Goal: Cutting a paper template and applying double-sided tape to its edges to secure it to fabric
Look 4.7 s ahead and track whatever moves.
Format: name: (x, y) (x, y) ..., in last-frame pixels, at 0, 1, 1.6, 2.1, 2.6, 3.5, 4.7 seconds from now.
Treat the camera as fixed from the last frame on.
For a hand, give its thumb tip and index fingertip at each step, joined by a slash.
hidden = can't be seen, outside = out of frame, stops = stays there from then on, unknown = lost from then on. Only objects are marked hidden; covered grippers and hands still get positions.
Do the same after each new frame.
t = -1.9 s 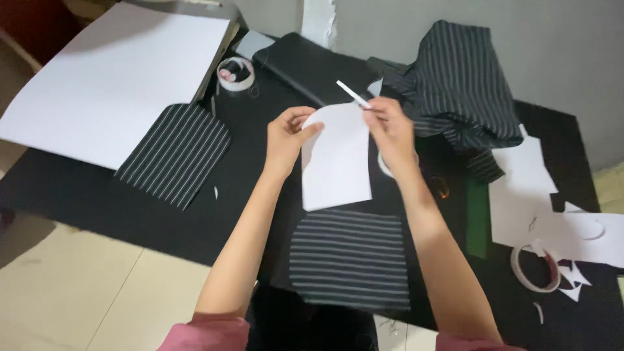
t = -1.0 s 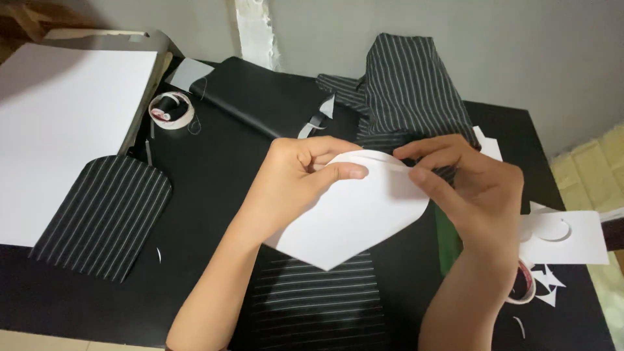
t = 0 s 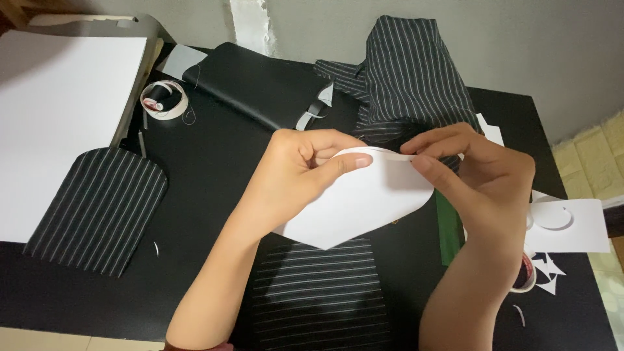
white paper template: (355, 196) (359, 190) (366, 204) (370, 202) (367, 190) (368, 180) (267, 148)
left hand: (367, 161)/(373, 157) (363, 151)/(370, 154) (369, 155)/(381, 160) (377, 156)/(380, 161) (380, 159)/(388, 160) (384, 158)/(392, 153) (228, 83)/(229, 98)
right hand: (412, 157)/(421, 163) (414, 150)/(418, 160) (406, 152)/(415, 160) (404, 154)/(412, 162) (398, 153)/(401, 159) (396, 147)/(397, 153) (412, 138)/(410, 139)

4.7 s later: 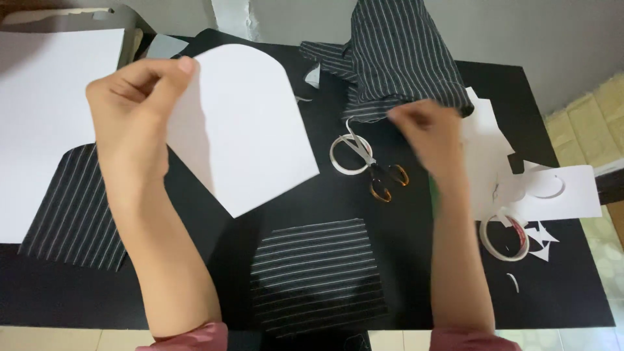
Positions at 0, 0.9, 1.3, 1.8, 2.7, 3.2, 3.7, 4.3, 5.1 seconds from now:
white paper template: (239, 129) (262, 139) (312, 143) (319, 157) (321, 150) (320, 142) (320, 151) (325, 147) (327, 158)
white double-sided tape strip: (349, 126) (352, 108) (379, 99) (349, 121) (365, 125) (357, 116) (356, 118) (346, 121) (345, 117)
left hand: (190, 62)/(194, 78) (229, 74)/(236, 82) (281, 92)/(295, 84) (325, 123)/(340, 122) (336, 127)/(342, 127) (322, 117)/(324, 119) (324, 125)/(326, 125) (325, 122)/(334, 131) (323, 120)/(334, 122)
right hand: (393, 113)/(391, 115) (352, 112)/(351, 110) (389, 110)/(393, 82) (356, 123)/(358, 130) (341, 124)/(352, 131) (350, 116)/(355, 113) (349, 119)/(354, 121) (344, 120)/(344, 127) (359, 119)/(364, 118)

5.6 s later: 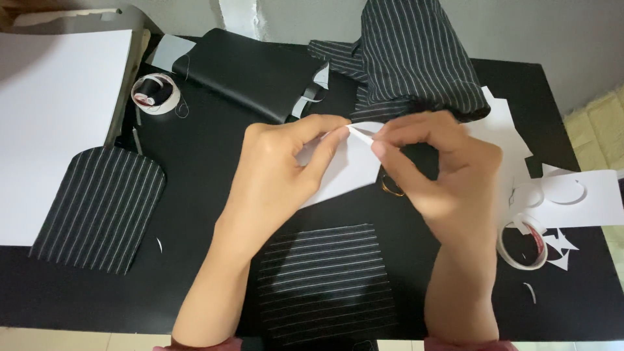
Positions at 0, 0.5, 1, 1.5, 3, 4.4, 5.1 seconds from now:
white paper template: (343, 168) (354, 169) (354, 164) (362, 169) (354, 149) (365, 181) (364, 166)
white double-sided tape strip: (362, 136) (369, 129) (366, 122) (374, 134) (377, 127) hidden hidden
left hand: (340, 134)/(350, 128) (347, 139)/(362, 133) (345, 129)/(355, 121) (356, 137)/(378, 123) (364, 135)/(368, 138) (370, 139)/(374, 128) (364, 132)/(369, 114)
right hand: (380, 142)/(381, 148) (379, 134)/(387, 141) (377, 129)/(386, 141) (382, 133)/(390, 143) (386, 130)/(388, 126) (392, 111)/(382, 123) (377, 121)/(376, 129)

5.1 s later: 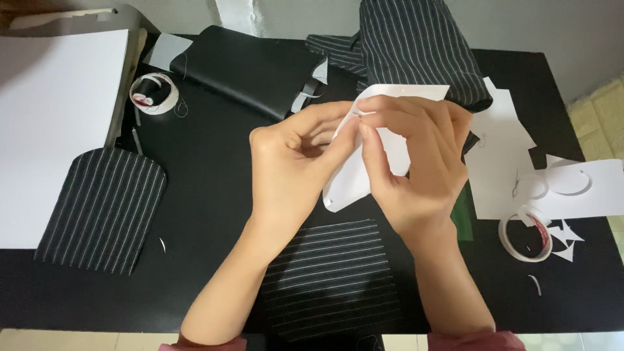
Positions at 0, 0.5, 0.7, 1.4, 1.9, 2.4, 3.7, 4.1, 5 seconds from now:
white paper template: (359, 161) (367, 164) (369, 162) (372, 158) (373, 166) (363, 158) (403, 111) (381, 148) (359, 178)
left hand: (358, 126)/(362, 108) (366, 129)/(371, 110) (369, 130)/(374, 113) (355, 128)/(363, 116) (369, 134)/(372, 128) (357, 128)/(364, 125) (352, 136)/(354, 137) (337, 118)/(340, 101) (368, 142)/(375, 144)
right hand: (370, 115)/(370, 123) (386, 111)/(386, 115) (386, 109)/(386, 113) (415, 96)/(411, 85) (381, 122)/(384, 121) (377, 125)/(376, 124) (508, 74)/(490, 79) (449, 88)/(444, 105) (392, 130)/(379, 126)

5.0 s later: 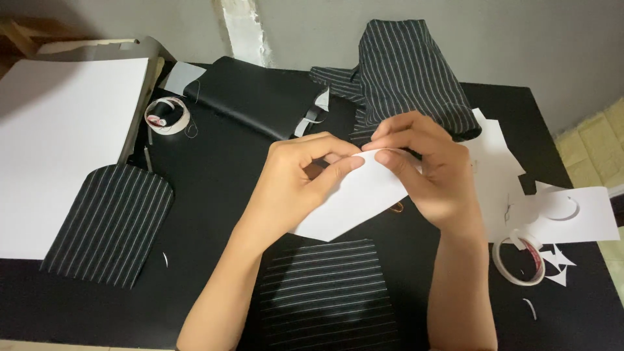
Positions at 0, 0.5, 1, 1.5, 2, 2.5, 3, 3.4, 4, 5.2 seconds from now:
white paper template: (351, 193) (354, 201) (366, 154) (364, 161) (360, 165) (342, 168) (319, 148) (341, 169) (380, 194) (362, 166)
white double-sided tape strip: hidden hidden hidden hidden hidden (416, 124) (418, 176) (418, 220) stops
left hand: (359, 161)/(365, 163) (359, 154)/(365, 154) (361, 151)/(371, 148) (362, 156)/(372, 153) (361, 158)/(371, 157) (313, 126)/(317, 123) (269, 104)/(273, 100) (307, 127)/(315, 127) (353, 166)/(356, 166) (358, 151)/(365, 150)
right hand: (380, 151)/(369, 148) (382, 143)/(385, 128) (376, 136)/(377, 143) (378, 143)/(381, 151) (378, 144)/(378, 158) (451, 125)/(449, 131) (516, 112)/(497, 128) (420, 126)/(411, 122) (397, 145)/(396, 133) (368, 135)/(368, 150)

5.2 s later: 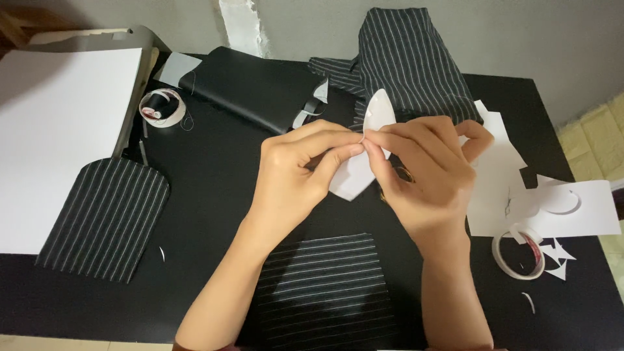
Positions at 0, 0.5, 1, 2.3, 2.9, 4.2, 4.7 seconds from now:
white paper template: (361, 161) (363, 167) (347, 132) (362, 189) (352, 187) (379, 130) (376, 148)
left hand: (357, 145)/(365, 144) (360, 147)/(367, 152) (297, 109)/(300, 105) (358, 151)/(365, 162) (297, 113)/(329, 124) (368, 144)/(379, 137) (309, 123)/(317, 111)
right hand: (368, 128)/(368, 144) (381, 140)/(382, 147) (500, 108)/(489, 111) (370, 148)/(375, 134) (399, 143)/(400, 144) (382, 132)/(383, 140) (447, 115)/(445, 113)

